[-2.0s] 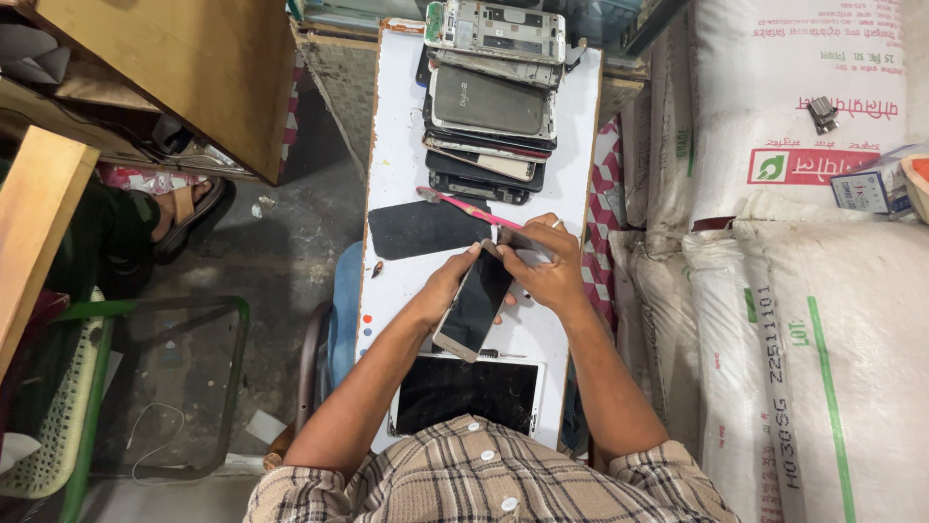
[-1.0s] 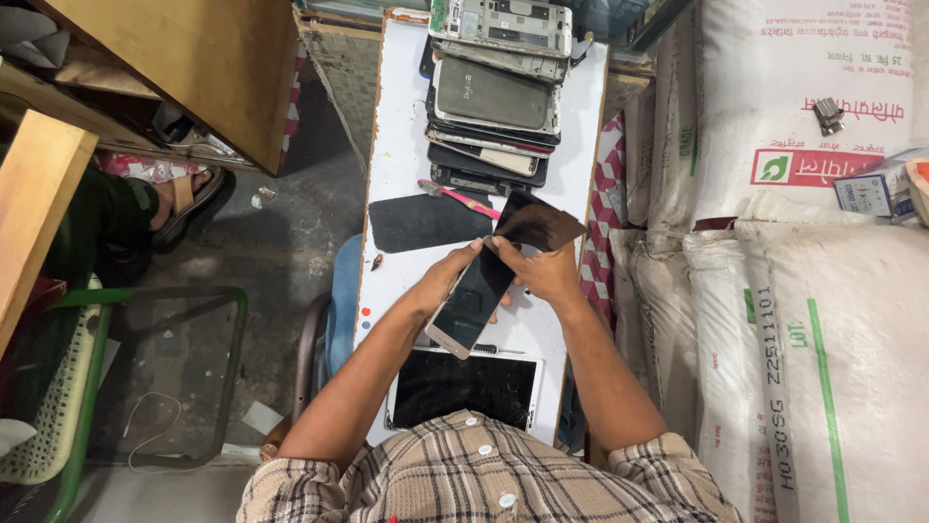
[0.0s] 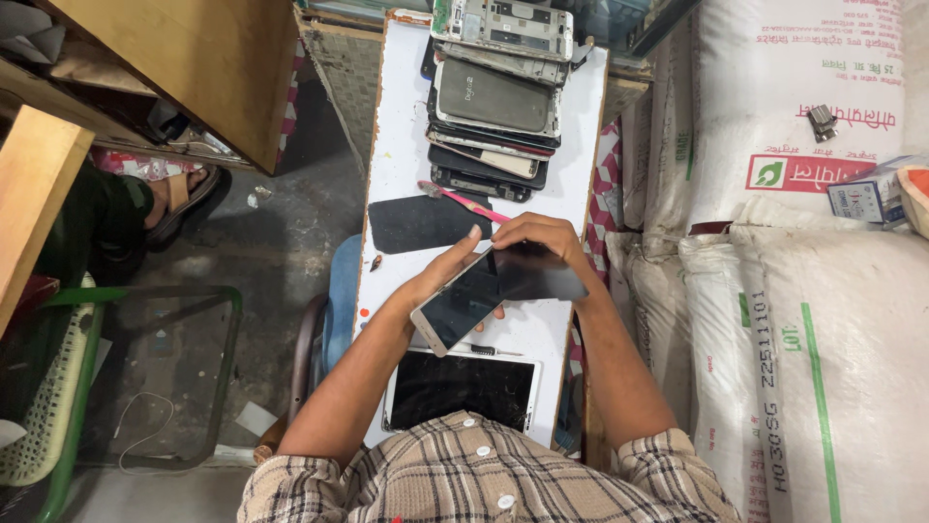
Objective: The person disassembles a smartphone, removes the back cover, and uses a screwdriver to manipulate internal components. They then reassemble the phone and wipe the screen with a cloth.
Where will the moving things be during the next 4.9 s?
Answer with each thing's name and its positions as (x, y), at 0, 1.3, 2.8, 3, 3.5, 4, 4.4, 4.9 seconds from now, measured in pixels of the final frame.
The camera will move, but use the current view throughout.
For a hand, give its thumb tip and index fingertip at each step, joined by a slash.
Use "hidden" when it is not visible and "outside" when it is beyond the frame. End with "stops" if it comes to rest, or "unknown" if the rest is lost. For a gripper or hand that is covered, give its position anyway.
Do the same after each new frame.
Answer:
gold smartphone with black screen: (463, 301) (457, 307) (451, 245) stops
thin glossy black plastic sheet: (537, 273) (506, 301) (542, 277) (547, 273) (520, 279) (508, 269) (520, 264) (524, 266)
left hand: (475, 230)/(510, 279) (469, 222)/(503, 283) (484, 256)/(482, 232) (485, 257)/(485, 234) (485, 258)/(485, 235) stops

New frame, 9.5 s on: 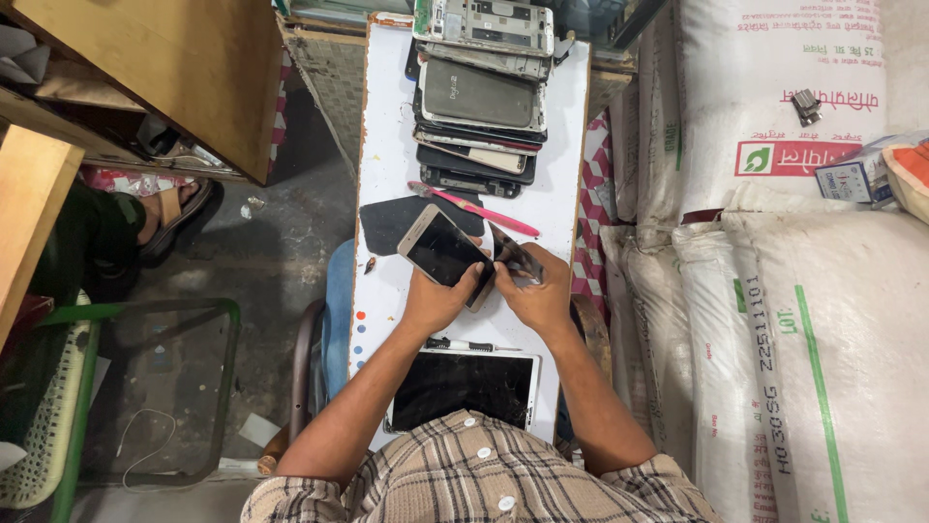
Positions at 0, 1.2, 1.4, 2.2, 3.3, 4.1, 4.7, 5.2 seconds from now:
thin glossy black plastic sheet: (514, 257) (519, 268) (519, 269) (518, 271) (516, 271) (543, 246) (533, 248) (531, 249)

